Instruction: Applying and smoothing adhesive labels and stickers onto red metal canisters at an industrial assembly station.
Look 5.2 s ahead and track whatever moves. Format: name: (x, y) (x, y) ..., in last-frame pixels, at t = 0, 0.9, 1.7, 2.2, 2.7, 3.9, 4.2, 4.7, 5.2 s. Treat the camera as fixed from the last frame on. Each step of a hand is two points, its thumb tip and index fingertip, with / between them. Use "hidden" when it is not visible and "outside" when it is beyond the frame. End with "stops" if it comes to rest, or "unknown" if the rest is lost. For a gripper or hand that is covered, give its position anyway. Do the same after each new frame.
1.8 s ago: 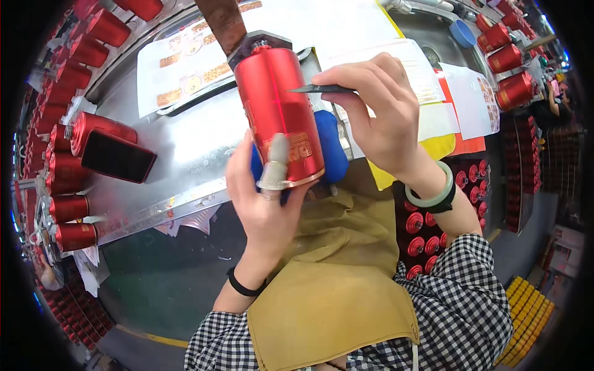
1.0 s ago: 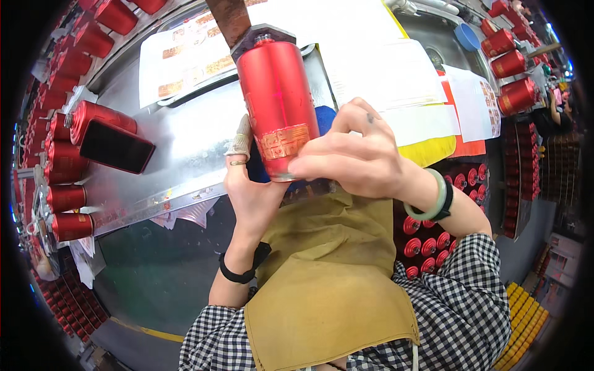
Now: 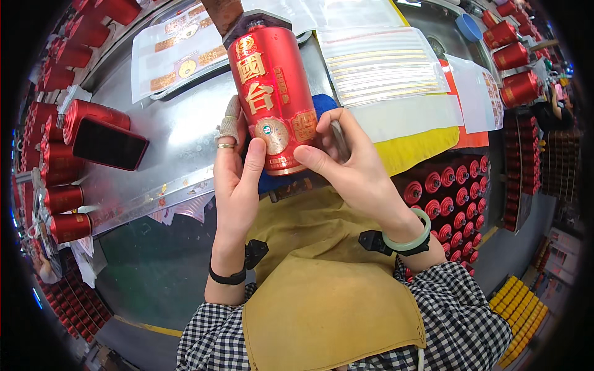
dark flat scraper card: (340, 141) (339, 136) (340, 141) (338, 139) (319, 176) (342, 163) (330, 177) (342, 150) (331, 144)
right hand: (294, 151)/(318, 136) (296, 141)/(317, 133) (296, 152)/(319, 138) (296, 146)/(319, 135) (320, 168)/(321, 148) (347, 150)/(345, 131) (328, 170)/(328, 152) (346, 138)/(342, 117) (290, 193)/(320, 83)

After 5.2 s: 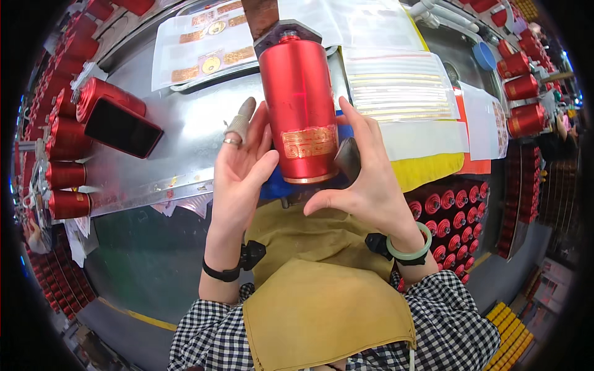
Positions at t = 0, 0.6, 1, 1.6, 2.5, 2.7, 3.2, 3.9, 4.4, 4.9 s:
dark flat scraper card: (348, 159) (338, 163) (363, 151) (346, 140) hidden hidden (360, 139) (359, 141) (344, 141) (347, 141)
gold label strip with round emblem: (307, 142) (303, 143) (308, 142) (301, 144) (331, 135) (336, 133) (304, 145) (305, 143) (295, 147) (292, 147)
left hand: (273, 150)/(245, 102) (285, 148)/(260, 100) (287, 151)/(267, 115) (276, 150)/(256, 112) (328, 155)/(303, 102) (330, 156)/(312, 105) (260, 146)/(252, 106) (287, 157)/(260, 109) (273, 146)/(255, 113) (275, 148)/(256, 113)
right hand: (303, 201)/(345, 100) (302, 185)/(335, 101) (321, 173)/(336, 105) (309, 144)/(330, 100) (349, 118)/(335, 102) (341, 123)/(332, 106) (329, 132)/(328, 109) (325, 137)/(332, 100) (300, 146)/(335, 98) (304, 146)/(335, 99)

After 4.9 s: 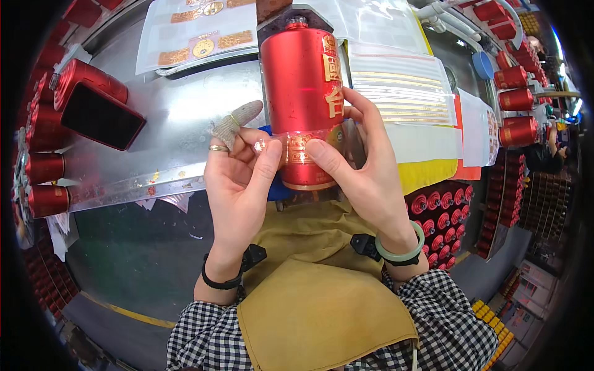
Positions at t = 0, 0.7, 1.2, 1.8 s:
gold label strip with round emblem: (295, 148) (293, 148) (298, 148) (312, 146)
left hand: (274, 147)/(254, 106) (275, 146)/(255, 105) (274, 150)/(236, 102) (307, 153)/(254, 92)
right hand: (308, 147)/(341, 96) (301, 148)/(344, 90) (315, 141)/(343, 95) (323, 141)/(338, 103)

